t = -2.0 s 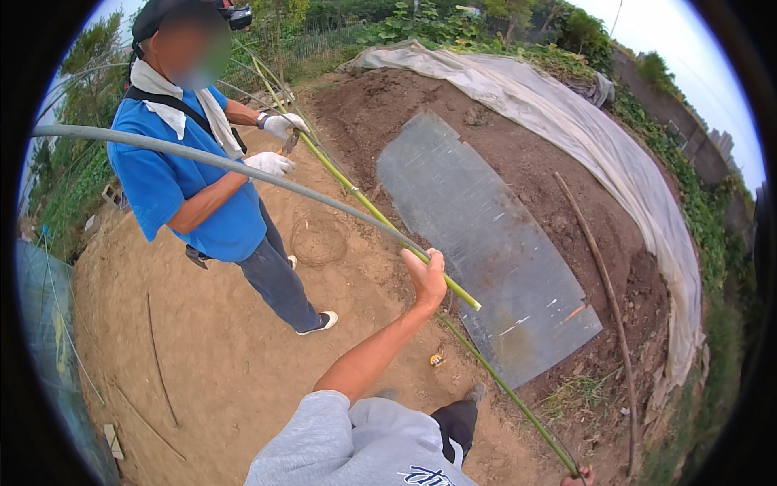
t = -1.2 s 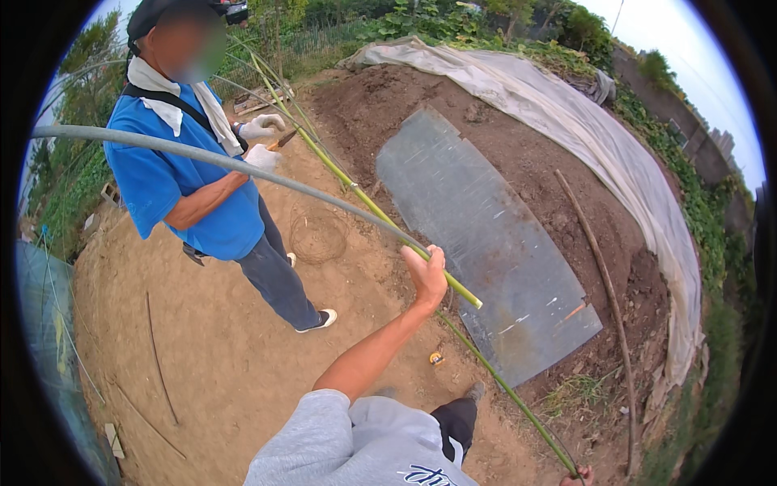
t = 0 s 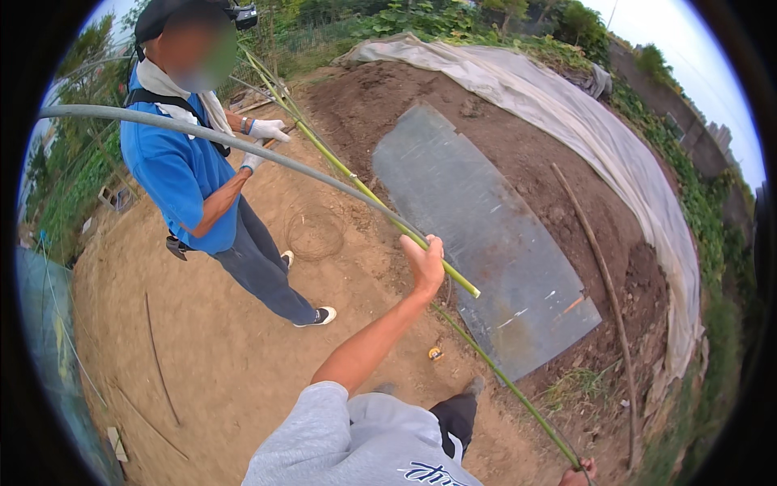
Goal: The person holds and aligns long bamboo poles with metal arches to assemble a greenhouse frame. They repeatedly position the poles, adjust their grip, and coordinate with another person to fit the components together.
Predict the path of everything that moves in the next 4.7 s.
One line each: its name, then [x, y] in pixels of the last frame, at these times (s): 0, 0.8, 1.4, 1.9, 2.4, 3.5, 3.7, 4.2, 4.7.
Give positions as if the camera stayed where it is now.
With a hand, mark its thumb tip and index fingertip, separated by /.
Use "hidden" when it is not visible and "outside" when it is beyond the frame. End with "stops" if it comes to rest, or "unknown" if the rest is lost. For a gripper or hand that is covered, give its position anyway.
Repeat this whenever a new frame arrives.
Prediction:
yellow-green bamboo pole: [352, 176] [357, 175] [346, 183] [355, 179] [367, 216] hidden hidden hidden hidden
long green bamboo pole: [546, 428] [548, 429] [545, 430] [546, 427] [552, 442] [570, 476] [575, 479] stops
left hand: [436, 240]/[424, 238] [447, 240]/[427, 238] [439, 248]/[416, 245] [441, 259]/[425, 244] [428, 266]/[407, 247] [522, 265]/[517, 272] [545, 277]/[539, 285] [566, 296]/[559, 302] [560, 290]/[553, 297]

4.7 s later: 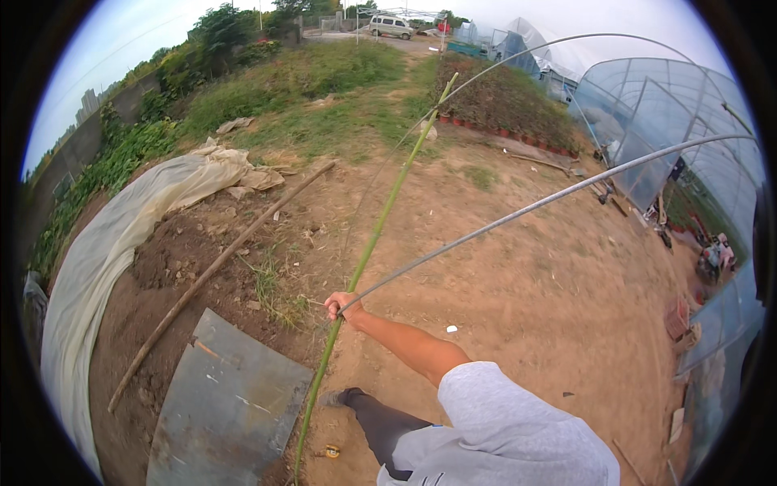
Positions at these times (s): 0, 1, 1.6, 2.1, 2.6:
left hand: [200, 479]/[210, 481] outside outside outside outside

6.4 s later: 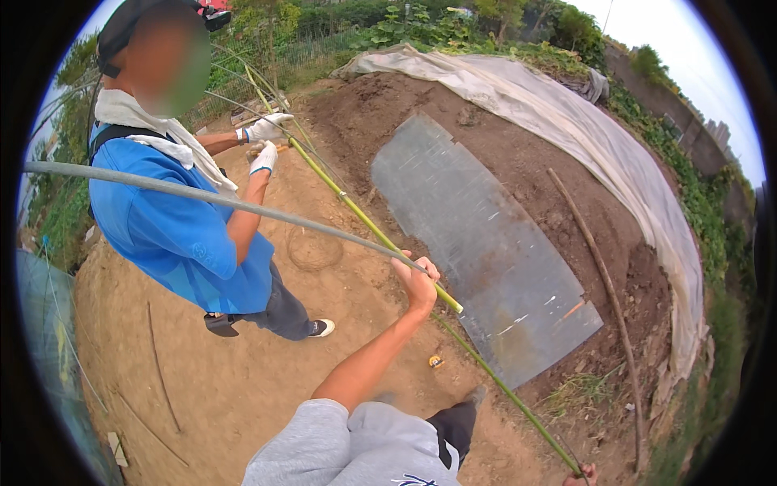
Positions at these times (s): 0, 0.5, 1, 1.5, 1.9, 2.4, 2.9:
yellow-green bamboo pole: [342, 194] [343, 196] [345, 195] [360, 198] [355, 198] [322, 208] [356, 226]
long green bamboo pole: hidden hidden hidden [550, 453] [551, 456] [559, 446] [606, 457]
left hand: [424, 261]/[411, 251] [424, 260]/[410, 252] [421, 259]/[410, 251] [419, 260]/[407, 249] [413, 255]/[405, 263] [380, 271]/[390, 273] [380, 407]/[383, 404]

